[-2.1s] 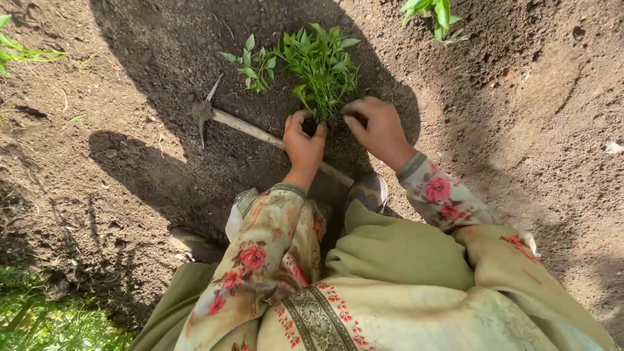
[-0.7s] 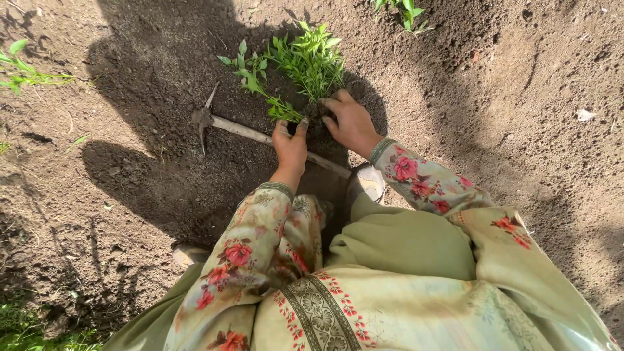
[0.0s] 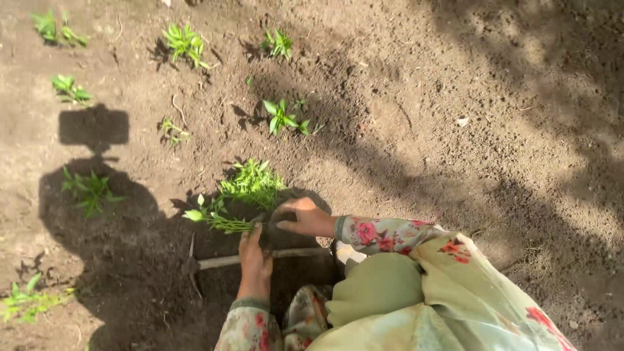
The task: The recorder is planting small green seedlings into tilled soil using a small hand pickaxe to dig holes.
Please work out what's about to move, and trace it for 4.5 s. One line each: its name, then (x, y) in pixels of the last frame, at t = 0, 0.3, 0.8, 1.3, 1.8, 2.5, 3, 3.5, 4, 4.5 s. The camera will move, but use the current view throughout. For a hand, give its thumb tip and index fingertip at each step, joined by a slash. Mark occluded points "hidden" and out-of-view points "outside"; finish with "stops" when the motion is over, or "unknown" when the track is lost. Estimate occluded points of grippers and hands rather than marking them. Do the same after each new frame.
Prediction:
small wooden-handled pickaxe: (232, 260) (232, 260) (238, 253) (221, 266) outside outside outside outside outside (209, 317)
green seedling sprig: (222, 220) (210, 212) (66, 249) outside outside outside outside outside outside outside
left hand: (257, 224)/(257, 217) (243, 216)/(245, 209) (98, 275)/(98, 269) outside outside outside outside outside outside outside
right hand: (279, 227)/(276, 214) (277, 215)/(274, 207) (291, 251)/(288, 233) (269, 262)/(271, 252) outside outside outside outside outside (268, 279)/(270, 266)

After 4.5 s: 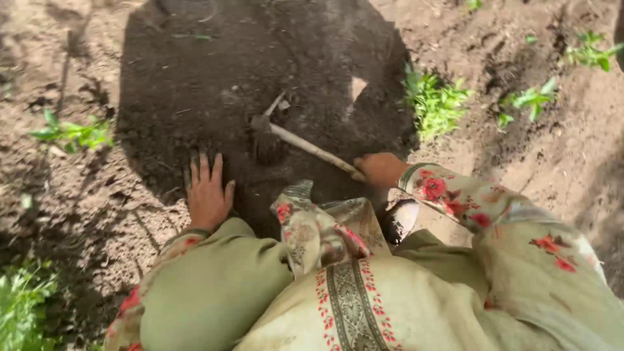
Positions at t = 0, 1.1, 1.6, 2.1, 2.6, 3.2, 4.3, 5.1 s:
small wooden-handled pickaxe: (302, 144) (321, 160) (321, 160) (321, 160) (321, 160) (321, 160) (333, 45) (251, 106)
slender green seedling: hidden hidden (382, 107) (290, 89) (281, 88) (251, 88) (118, 106) (181, 56)
short leafy green seedling: hidden hidden (389, 118) (329, 101) (311, 99) (311, 96) (137, 117) (184, 80)
left hand: (229, 178)/(212, 154) (289, 155)/(294, 136) (355, 157)/(361, 137) (301, 127)/(304, 123) (293, 131)/(292, 124) (276, 133)/(272, 121) (173, 120)/(161, 118) (206, 93)/(194, 89)
right hand: (355, 171)/(362, 164) (443, 147)/(442, 147) (380, 151)/(381, 149) (324, 133)/(322, 130) (305, 132)/(303, 130) (306, 124)/(308, 124) (306, 55)/(315, 30) (284, 138)/(288, 123)

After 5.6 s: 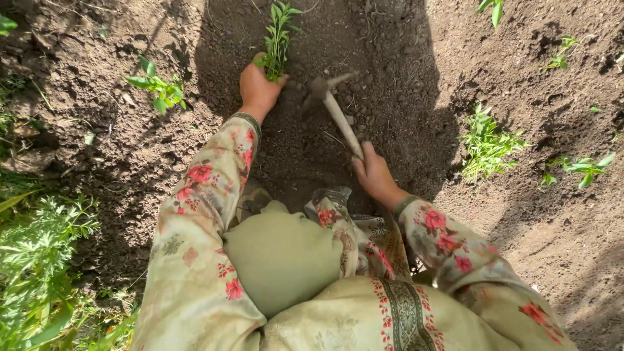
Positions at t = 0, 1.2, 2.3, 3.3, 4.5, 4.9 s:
small wooden-handled pickaxe: (337, 115) (394, 56) (396, 129) (412, 90) (416, 157) (424, 176)
slender green seedling: (278, 41) (275, 74) stops
short leafy green seedling: (272, 60) (228, 48) (377, 90) (397, 109) (388, 99) (388, 99)
left hand: (285, 78)/(275, 64) (254, 95)/(245, 78) (369, 99)/(361, 94) (382, 127)/(380, 102) (361, 208)/(368, 180) (360, 209)/(366, 181)
right hand: (352, 157)/(360, 151) (402, 108)/(408, 107) (402, 167)/(410, 164) (412, 118)/(411, 118) (412, 187)/(411, 188) (483, 191)/(489, 190)

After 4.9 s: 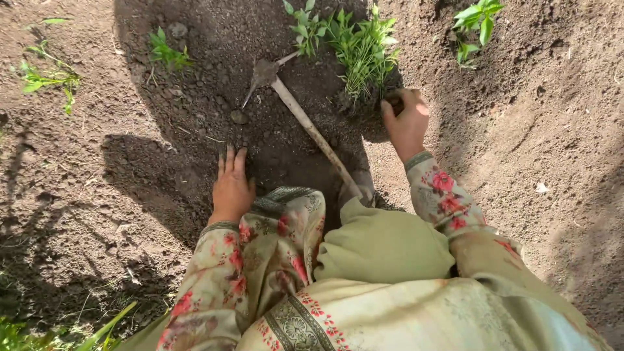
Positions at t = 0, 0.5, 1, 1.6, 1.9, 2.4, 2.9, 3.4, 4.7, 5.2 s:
small wooden-handled pickaxe: (300, 117) (300, 117) (300, 117) (184, 108) outside (117, 189) (106, 199) (81, 196) (180, 226) (180, 226)
broad-leaved green seedling: hidden (384, 81) (221, 155) outside (28, 262) (41, 231) (79, 202) (74, 207) (57, 216) (57, 216)
left hand: (251, 181)/(243, 148) (254, 175)/(244, 149) (268, 162)/(268, 156) (52, 243)/(49, 242) (81, 241)/(80, 240) (82, 215)/(72, 222) (117, 199)/(115, 204) (118, 203)/(95, 204) (137, 218)/(110, 209) (135, 228)/(98, 223)
right hand: (381, 105)/(389, 100) (386, 117)/(390, 112) (320, 159)/(324, 143) (242, 159)/(252, 150) outside (172, 188)/(171, 174) (176, 208)/(179, 196) (151, 208)/(157, 198) (356, 103)/(364, 105) (357, 102)/(366, 95)

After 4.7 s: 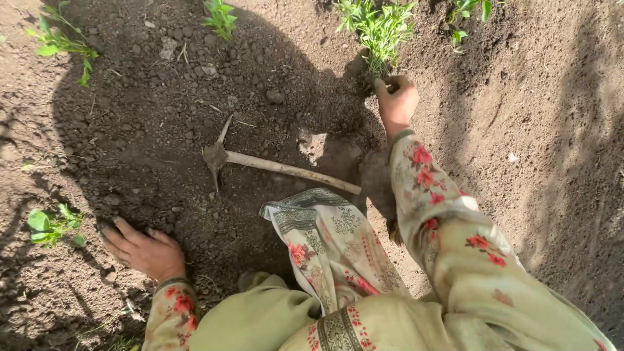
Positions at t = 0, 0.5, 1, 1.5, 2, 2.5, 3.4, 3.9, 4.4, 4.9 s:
small wooden-handled pickaxe: (268, 166) (268, 166) (268, 166) (268, 166) (268, 166) (268, 166) (245, 181) (227, 136) (227, 170) (250, 161)
small green seedling: hidden hidden hidden (281, 126) (269, 128) (253, 130) (105, 195) (92, 194) (131, 168) (161, 151)
small bunch of green seedlings: hidden (382, 52) (378, 64) (264, 125) (233, 134) (211, 138) (80, 184) (61, 186) (110, 155) (151, 133)
left hand: (147, 227)/(114, 218) (158, 232)/(114, 229) (272, 165)/(256, 134) (281, 166)/(283, 156) (266, 167)/(266, 160) (254, 170)/(250, 160) (138, 181)/(128, 184) (131, 184)/(120, 182) (157, 168)/(149, 167) (181, 163)/(170, 160)
right hand: (377, 83)/(383, 85) (377, 83)/(381, 78) (383, 104)/(376, 89) (296, 170)/(292, 158) (282, 165)/(282, 159) (271, 169)/(273, 163) (291, 190)/(291, 177) (261, 157)/(267, 142) (277, 180)/(274, 167) (299, 182)/(303, 170)

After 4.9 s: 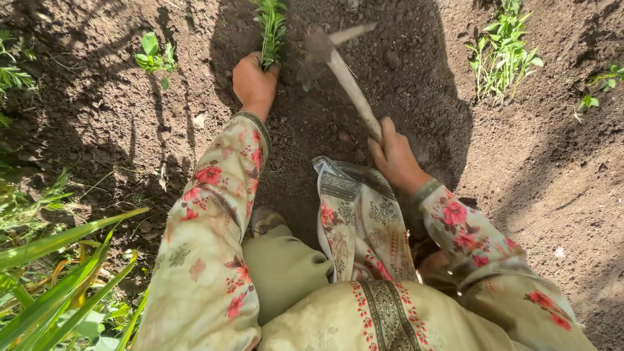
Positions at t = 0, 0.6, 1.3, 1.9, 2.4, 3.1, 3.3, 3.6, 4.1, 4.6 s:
small wooden-handled pickaxe: (351, 88) (362, 64) (362, 50) (398, 41) (462, 30) (383, 95) (389, 86) (393, 99) (408, 95) (410, 96)
small green seedling: (270, 44) (266, 45) (283, 60) stops
small bunch of green seedlings: (270, 24) (265, 24) (215, 29) (352, 18) (429, 4) (291, 11) (303, 38) (323, 41) (347, 50) (343, 37)
left hand: (276, 67)/(269, 59) (270, 74)/(266, 56) (248, 75)/(254, 63) (351, 81)/(357, 72) (424, 68)/(428, 47) (326, 45)/(307, 38) (335, 63)/(312, 61) (346, 71)/(325, 64) (352, 80)/(341, 72) (350, 80)/(342, 66)
right hand: (369, 141)/(379, 133) (356, 109)/(361, 100) (344, 89)/(350, 86) (372, 89)/(374, 82) (436, 63)/(443, 59) (411, 127)/(420, 118) (423, 113)/(431, 107) (415, 139)/(423, 137) (431, 134)/(439, 132) (429, 136)/(432, 140)

